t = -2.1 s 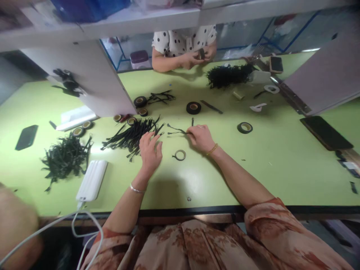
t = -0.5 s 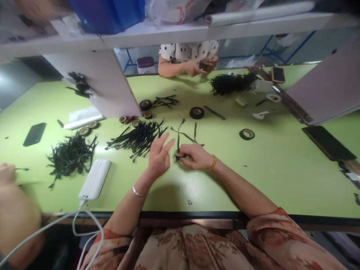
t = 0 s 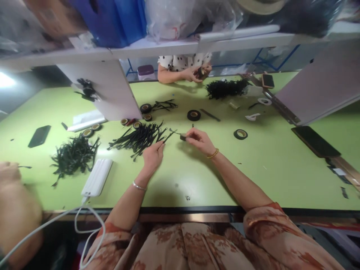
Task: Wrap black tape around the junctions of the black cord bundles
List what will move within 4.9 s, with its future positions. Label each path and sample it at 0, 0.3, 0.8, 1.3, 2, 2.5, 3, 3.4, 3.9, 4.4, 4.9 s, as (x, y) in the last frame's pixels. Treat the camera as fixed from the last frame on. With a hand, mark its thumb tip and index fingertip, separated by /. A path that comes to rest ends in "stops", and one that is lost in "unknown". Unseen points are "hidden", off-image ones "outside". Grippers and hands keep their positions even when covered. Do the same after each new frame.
small black tape roll: (183, 138) (178, 145) (174, 149) (176, 147) (173, 149) (173, 149) (175, 149) (175, 148) (177, 148) (176, 146) (178, 150)
black cord bundle: (168, 137) (176, 137) (178, 141) (181, 140) (175, 139) (176, 140) (176, 140) (176, 138) (180, 137) (176, 137) (174, 150)
left hand: (164, 145)/(164, 143) (172, 149)/(173, 143) (173, 149)/(171, 148) (174, 151)/(172, 150) (173, 148)/(169, 150) (173, 148)/(169, 150) (176, 152)/(172, 151) (175, 153)/(170, 148) (174, 152)/(176, 151) (177, 152)/(174, 150) (174, 153)/(175, 154)
right hand: (186, 140)/(187, 139) (179, 146)/(182, 146) (173, 151)/(174, 147) (176, 146)/(178, 146) (174, 150)/(175, 153) (173, 150)/(175, 153) (174, 149)/(176, 153) (174, 148)/(176, 152) (176, 147)/(178, 152) (176, 148)/(176, 151) (179, 143)/(180, 145)

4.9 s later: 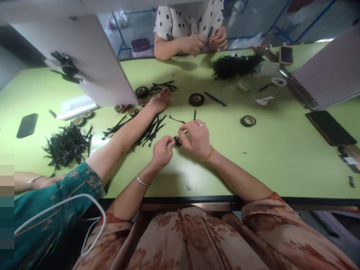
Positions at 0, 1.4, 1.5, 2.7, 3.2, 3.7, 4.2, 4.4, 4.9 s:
small black tape roll: (178, 140) (179, 138) (178, 140) (178, 141) (179, 139) (180, 138) (180, 144) (181, 149) (184, 136)
black cord bundle: (174, 140) (172, 141) (170, 142) hidden (185, 134) (173, 139) (177, 139) (179, 143) (180, 144)
left hand: (173, 142)/(174, 144) (176, 143)/(172, 146) (173, 140)/(170, 144) (178, 147)/(174, 153) (180, 149)/(178, 153) (176, 141)/(174, 144) (175, 144)/(173, 147) (175, 147)/(174, 152) (178, 149)/(178, 153)
right hand: (179, 133)/(180, 134) (177, 143)/(182, 137) (180, 145)/(183, 140) (176, 135)/(182, 134) (179, 139)/(185, 132) (179, 142)/(186, 136) (181, 135)/(184, 135) (178, 137)/(182, 139) (178, 142)/(181, 135)

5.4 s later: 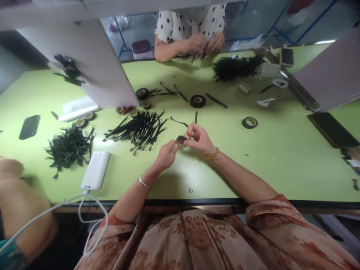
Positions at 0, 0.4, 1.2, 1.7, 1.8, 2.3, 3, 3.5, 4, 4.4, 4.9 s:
small black tape roll: (181, 141) (182, 147) (182, 139) (182, 145) (182, 147) (184, 152) (182, 142) (178, 145) stops
black cord bundle: (188, 137) (181, 142) (186, 145) (178, 142) (179, 141) (180, 144) (185, 146) (184, 135) (184, 137) stops
left hand: (178, 145)/(178, 150) (178, 146)/(175, 152) (183, 151)/(179, 155) (178, 141)/(174, 147) (179, 142)/(173, 147) (179, 149)/(180, 151) (184, 153)/(181, 155) (174, 147)/(175, 150) (173, 141)/(172, 146) (176, 142)/(172, 148) (176, 142)/(173, 149)
right hand: (183, 143)/(191, 136) (184, 137)/(187, 138) (182, 138)/(190, 132) (186, 150)/(188, 147) (185, 144)/(188, 145) (181, 142)/(183, 144) (178, 143)/(184, 136) (178, 148)/(185, 143) (176, 142)/(175, 143) (178, 146)/(177, 146) (178, 146)/(177, 145)

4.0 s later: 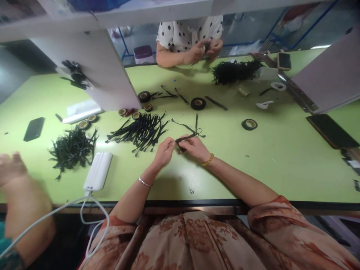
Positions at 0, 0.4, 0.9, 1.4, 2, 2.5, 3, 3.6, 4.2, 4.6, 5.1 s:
black cord bundle: (185, 138) (184, 139) (184, 139) (184, 140) (182, 142) (182, 139) (182, 141) (182, 139) (181, 142) (172, 137) (173, 141)
left hand: (174, 142)/(174, 147) (177, 143)/(174, 150) (178, 143)/(175, 150) (178, 145)/(176, 150) (182, 149)/(175, 154) (180, 147)/(175, 152) (178, 147)/(175, 153) (179, 146)/(173, 153) (180, 149)/(176, 156) (175, 140)/(174, 148) (174, 143)/(173, 152)
right hand: (178, 143)/(177, 144) (179, 147)/(178, 147) (179, 147)/(179, 146) (181, 148)/(179, 148) (179, 155)/(176, 148) (180, 152)/(177, 151) (178, 150)/(181, 153) (179, 151)/(179, 153) (181, 146)/(180, 148) (177, 150)/(175, 148) (176, 139)/(174, 140)

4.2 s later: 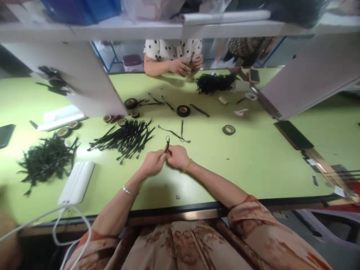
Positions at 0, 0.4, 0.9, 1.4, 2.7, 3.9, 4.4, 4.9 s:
black cord bundle: (166, 148) (157, 144) (157, 147) (167, 144) (142, 137) hidden hidden hidden
left hand: (165, 155)/(161, 162) (159, 146)/(159, 154) (158, 149)/(158, 158) (165, 155)/(160, 162) (144, 141)/(142, 136) (162, 152)/(161, 153) stops
right hand: (167, 152)/(166, 154) (163, 156)/(161, 154) (160, 146)/(159, 146) (158, 147)/(167, 149) (177, 137)/(178, 138) (179, 127)/(177, 128) (180, 124)/(178, 127) (174, 131)/(170, 127)

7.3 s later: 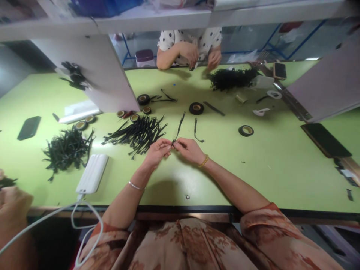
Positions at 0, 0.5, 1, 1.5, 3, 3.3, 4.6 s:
small black tape roll: (174, 143) (176, 143) (174, 142) (172, 145) (187, 153) (193, 163) (172, 147)
black cord bundle: (179, 127) (180, 127) (180, 126) (188, 131) (199, 157) (204, 166) (189, 140)
short black cord: (195, 128) (195, 128) (195, 128) (195, 128) (196, 128) (184, 131) (168, 134)
left hand: (174, 147)/(170, 144) (173, 148)/(174, 142) (172, 146)/(170, 144) (169, 146)/(170, 147) (180, 157)/(180, 161) (185, 166)/(185, 168) (169, 145)/(167, 150)
right hand: (174, 144)/(175, 150) (175, 143)/(178, 150) (174, 145)/(173, 149) (175, 145)/(173, 143) (192, 136)/(196, 138) (183, 137)/(184, 141) (174, 151)/(177, 150)

